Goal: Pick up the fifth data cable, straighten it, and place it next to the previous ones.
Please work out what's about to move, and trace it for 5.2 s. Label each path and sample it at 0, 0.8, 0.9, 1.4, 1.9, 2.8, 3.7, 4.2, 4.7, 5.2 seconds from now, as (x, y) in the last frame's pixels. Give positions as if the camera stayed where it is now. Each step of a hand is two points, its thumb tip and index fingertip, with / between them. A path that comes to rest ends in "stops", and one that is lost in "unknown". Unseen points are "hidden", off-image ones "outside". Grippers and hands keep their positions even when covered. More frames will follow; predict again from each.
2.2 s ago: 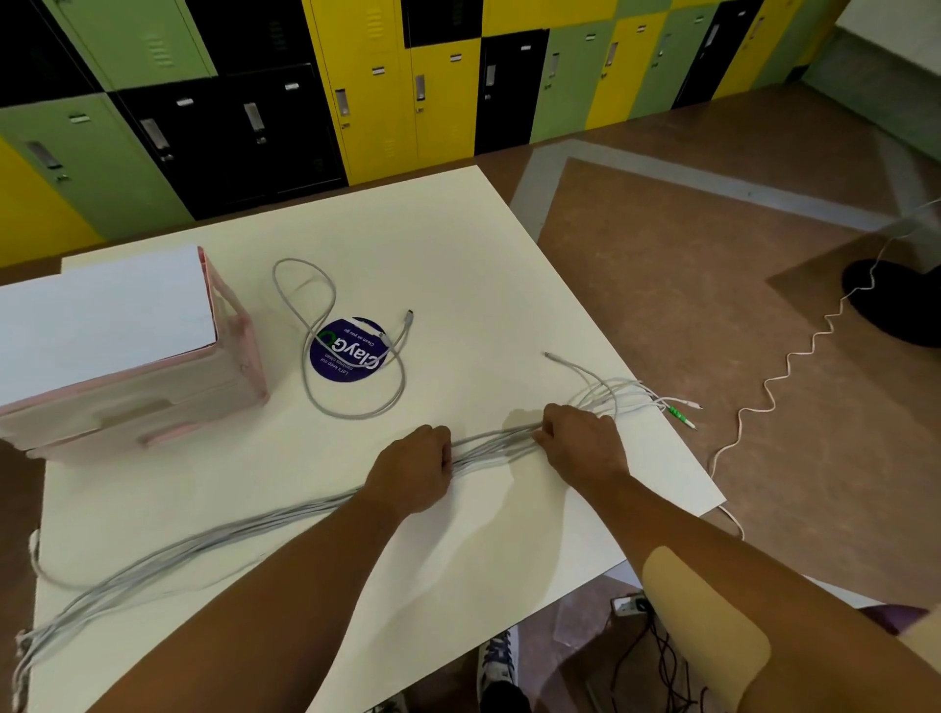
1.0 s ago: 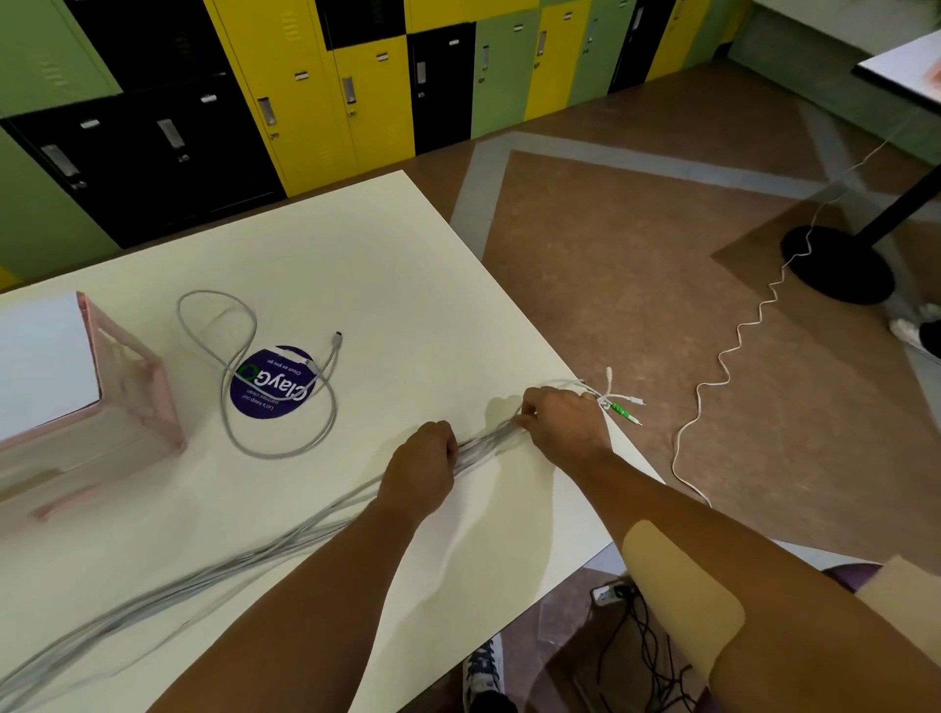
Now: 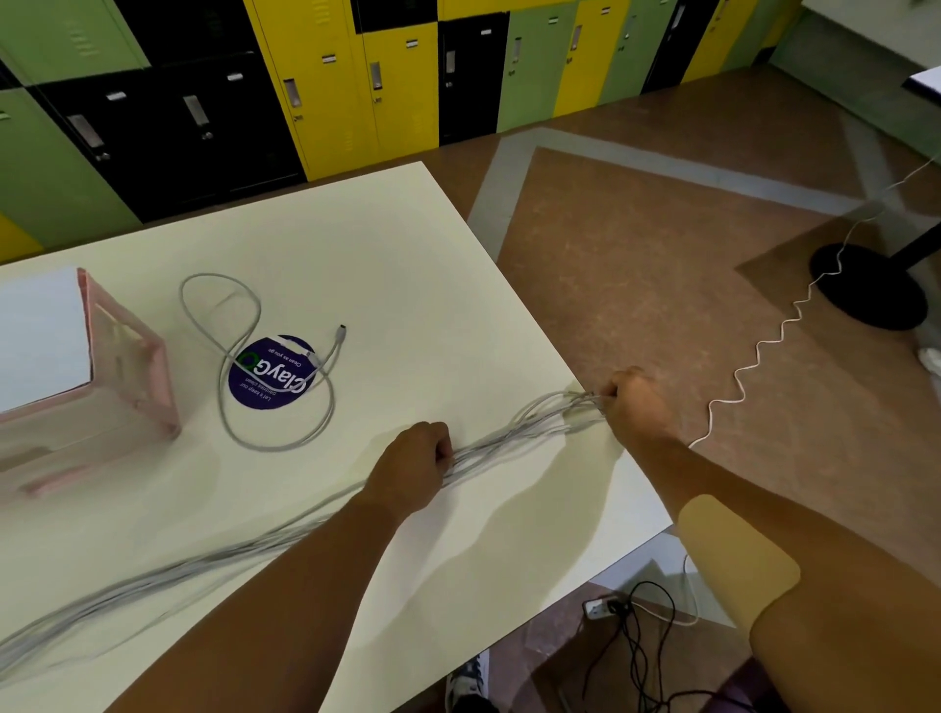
bundle of grey-white data cables: (309, 523) (291, 535) (295, 532) (295, 536) (345, 515) (326, 524) (314, 525) (285, 535) (275, 543) (283, 535)
left hand: (441, 460)/(444, 462) (434, 498)/(428, 473) (429, 486)/(429, 473) (422, 470)/(429, 457) (537, 460)/(524, 423) (494, 416)/(492, 437) (480, 427)/(479, 441) (444, 449)/(439, 467) (393, 471)/(403, 482) (389, 473)/(377, 492)
right hand: (615, 401)/(604, 405) (606, 417)/(593, 395) (582, 418)/(562, 391) (574, 434)/(552, 400) (578, 417)/(568, 417) (555, 428)/(561, 410) (501, 425)/(484, 430) (488, 437)/(511, 444) (488, 440)/(498, 441) (418, 469)/(434, 479)

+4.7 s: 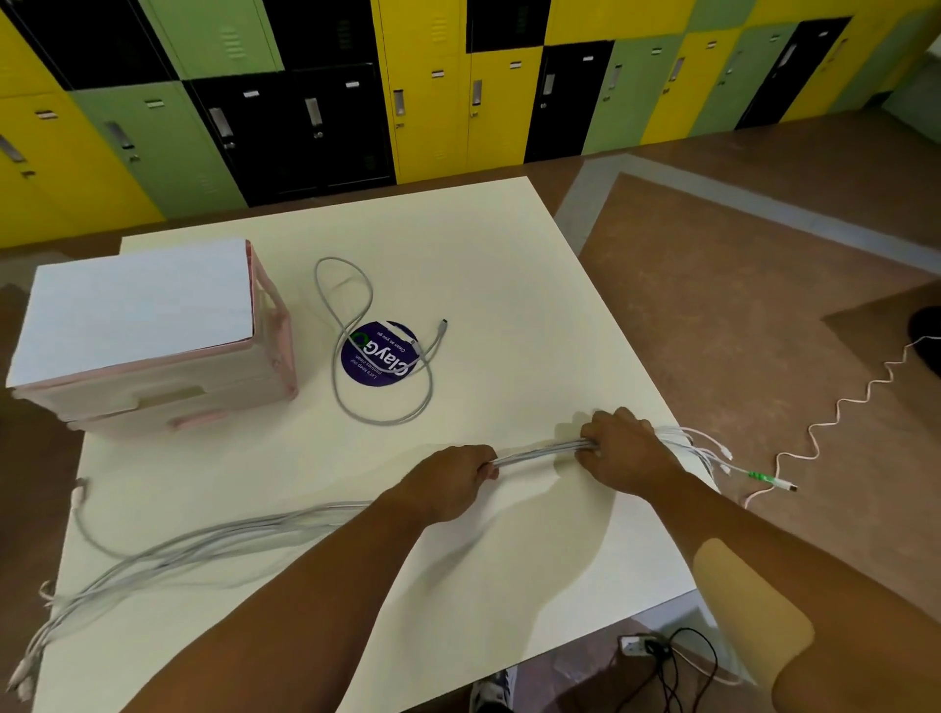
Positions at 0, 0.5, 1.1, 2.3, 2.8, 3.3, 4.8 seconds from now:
bundle of grey-white data cables: (375, 507) (383, 500) (411, 479) (377, 491) (396, 505) (388, 494) (351, 507)
left hand: (486, 460)/(492, 472) (485, 461)/(468, 477) (397, 484)/(398, 501) (296, 511)/(303, 517) (294, 512)/(297, 518) (230, 527)/(203, 547) (129, 542)/(88, 578)
right hand: (576, 447)/(583, 450) (510, 462)/(522, 475) (510, 449)/(517, 456) (402, 486)/(419, 491) (307, 511)/(324, 516) (290, 504)/(326, 513) (216, 522)/(224, 523)

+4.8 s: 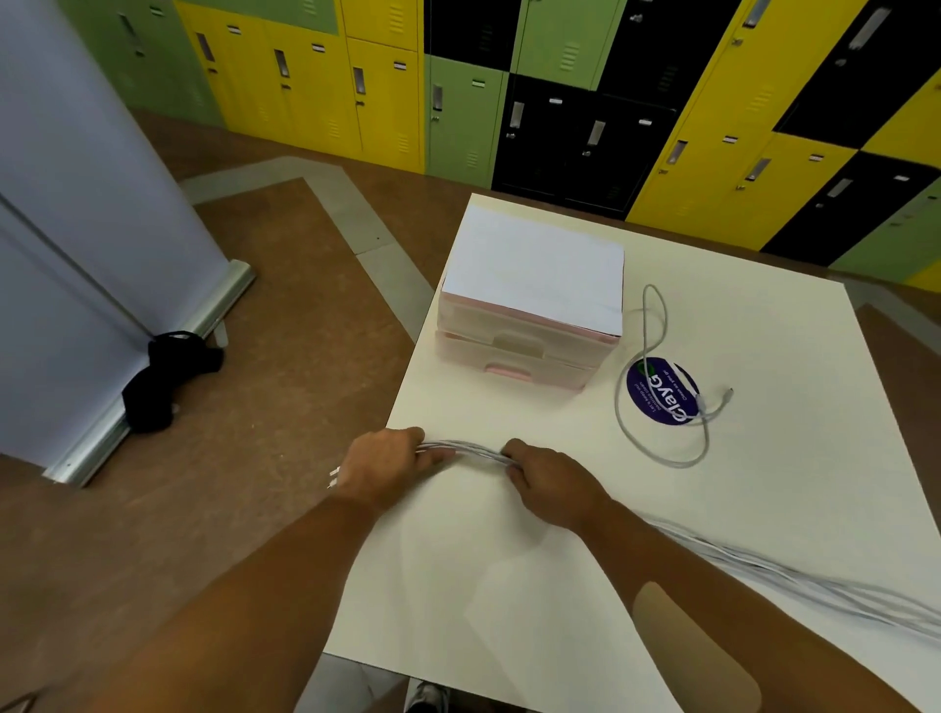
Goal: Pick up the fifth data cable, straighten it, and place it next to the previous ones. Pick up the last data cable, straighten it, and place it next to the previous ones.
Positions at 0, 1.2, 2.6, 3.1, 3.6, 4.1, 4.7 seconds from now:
bundle of grey-white data cables: (647, 525) (632, 526) (681, 535) (662, 511) (656, 518) (670, 519) (668, 523)
left hand: (449, 446)/(408, 456) (411, 452)/(389, 460) (532, 474)/(521, 475) (523, 477)/(517, 481) (580, 510)/(578, 477) (625, 507)/(627, 506) (637, 454)/(632, 448)
right hand: (512, 467)/(513, 471) (488, 474)/(505, 477) (588, 494)/(590, 499) (668, 511)/(666, 515) (670, 517)/(661, 519) (695, 529)/(682, 520) (684, 477)/(673, 449)

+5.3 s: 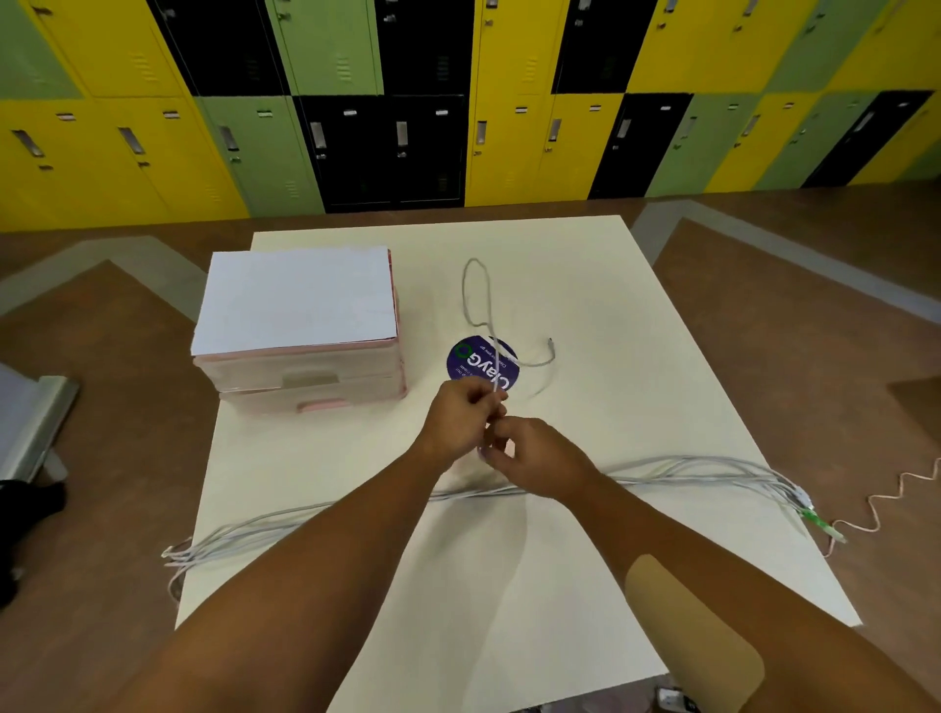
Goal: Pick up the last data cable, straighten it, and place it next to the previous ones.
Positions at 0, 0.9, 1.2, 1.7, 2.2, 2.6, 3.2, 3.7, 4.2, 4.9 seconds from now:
grey data cable: (496, 375) (502, 394) (543, 434) (494, 448) (425, 446) (415, 459) (422, 452) (417, 453) (417, 457) (475, 459)
left hand: (497, 396)/(501, 405) (385, 428)/(394, 449) (386, 453)/(391, 470) (322, 484)/(330, 492) (231, 526)/(218, 536) (194, 544)/(196, 541) (179, 549)/(176, 554) (203, 520)/(203, 521) (321, 509)/(320, 513) (307, 514)/(308, 519)
right hand: (488, 446)/(489, 452) (504, 393)/(501, 397) (415, 452)/(408, 452) (350, 488)/(377, 494) (318, 507)/(330, 515) (320, 507)/(326, 518) (346, 496)/(361, 502) (343, 496)/(340, 501) (347, 504)/(359, 503) (398, 489)/(416, 490)

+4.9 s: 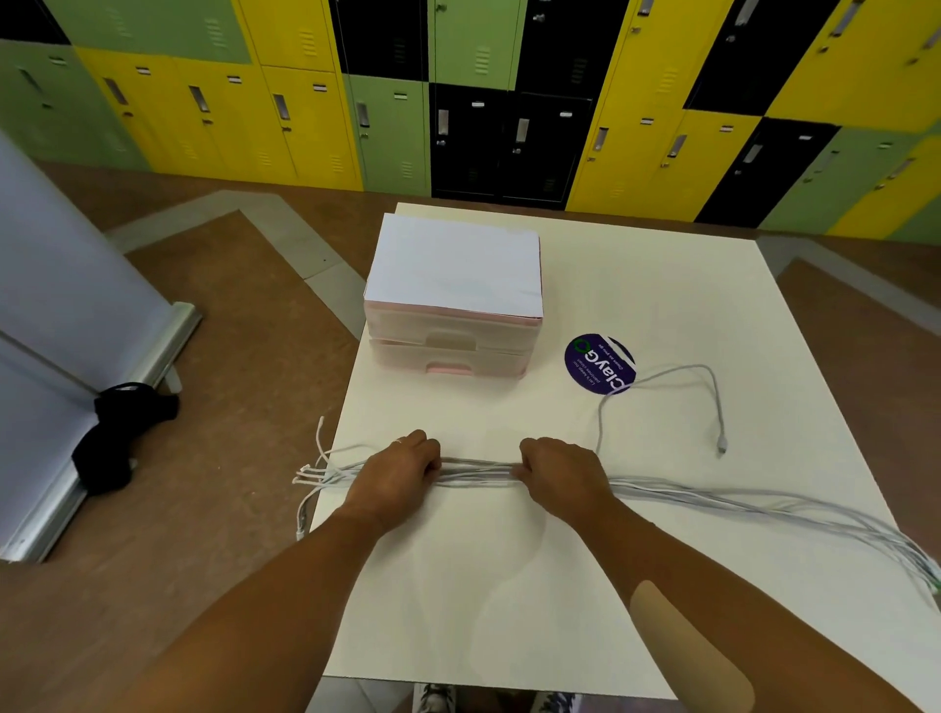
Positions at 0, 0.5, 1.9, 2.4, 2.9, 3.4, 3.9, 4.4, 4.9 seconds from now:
grey data cable: (597, 448) (605, 455) (637, 483) (624, 485) (621, 482) (634, 478) (647, 479) stops
left hand: (434, 463)/(434, 468) (456, 461)/(458, 452) (514, 467)/(517, 471) (511, 468)/(513, 473) (521, 468)/(517, 472) (603, 476)/(598, 475) (589, 476)/(598, 480) stops
right hand: (517, 460)/(532, 465) (537, 467)/(537, 470) (566, 467)/(579, 470) (601, 477)/(599, 476) (612, 478)/(606, 478) (615, 479)/(607, 478) (661, 485)/(673, 493) (695, 482)/(696, 487) (722, 494)/(722, 502)

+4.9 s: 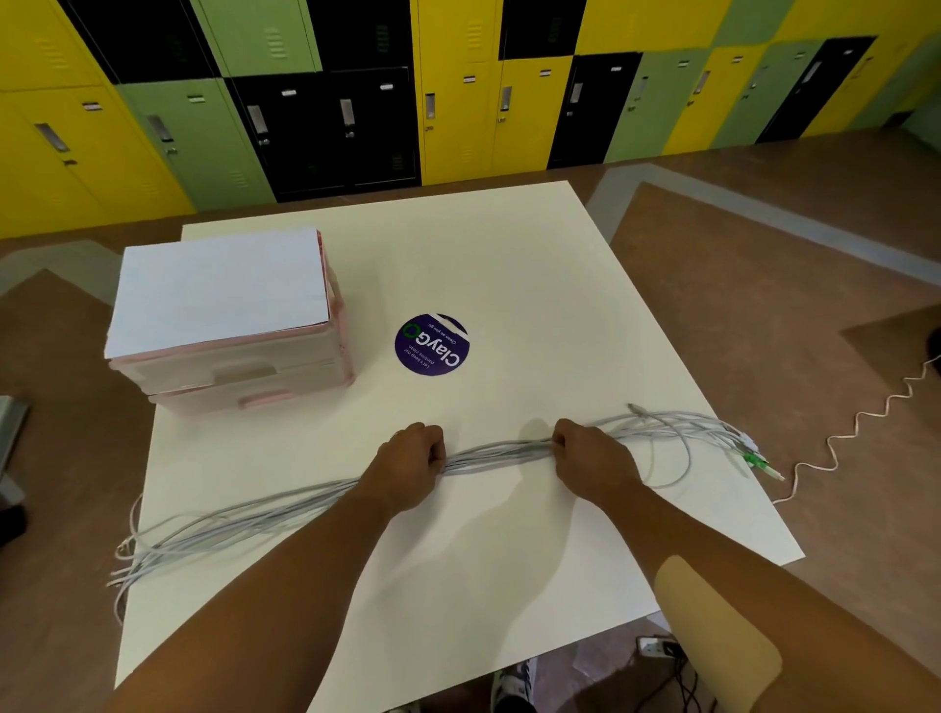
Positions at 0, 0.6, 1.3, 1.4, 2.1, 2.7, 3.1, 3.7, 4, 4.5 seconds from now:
grey data cable: (485, 447) (509, 443) (520, 446) (519, 445) (525, 440) (533, 436) (530, 441) (592, 424) (600, 415) (606, 421)
left hand: (430, 461)/(437, 466) (540, 439)/(538, 431) (538, 437)/(539, 439) (539, 437)/(540, 440) (535, 432)/(536, 433) (525, 437)/(532, 438) (524, 442)/(530, 444) (628, 414)/(631, 421) (613, 417)/(620, 420) (622, 427)/(627, 430)
right hand: (558, 441)/(560, 448) (555, 442)/(555, 445) (570, 439)/(562, 441) (566, 434)/(573, 441) (585, 427)/(603, 435) (629, 423)/(633, 428) (634, 413)/(647, 422) (646, 413)/(651, 419) (685, 413)/(697, 430) (738, 421)/(733, 424)

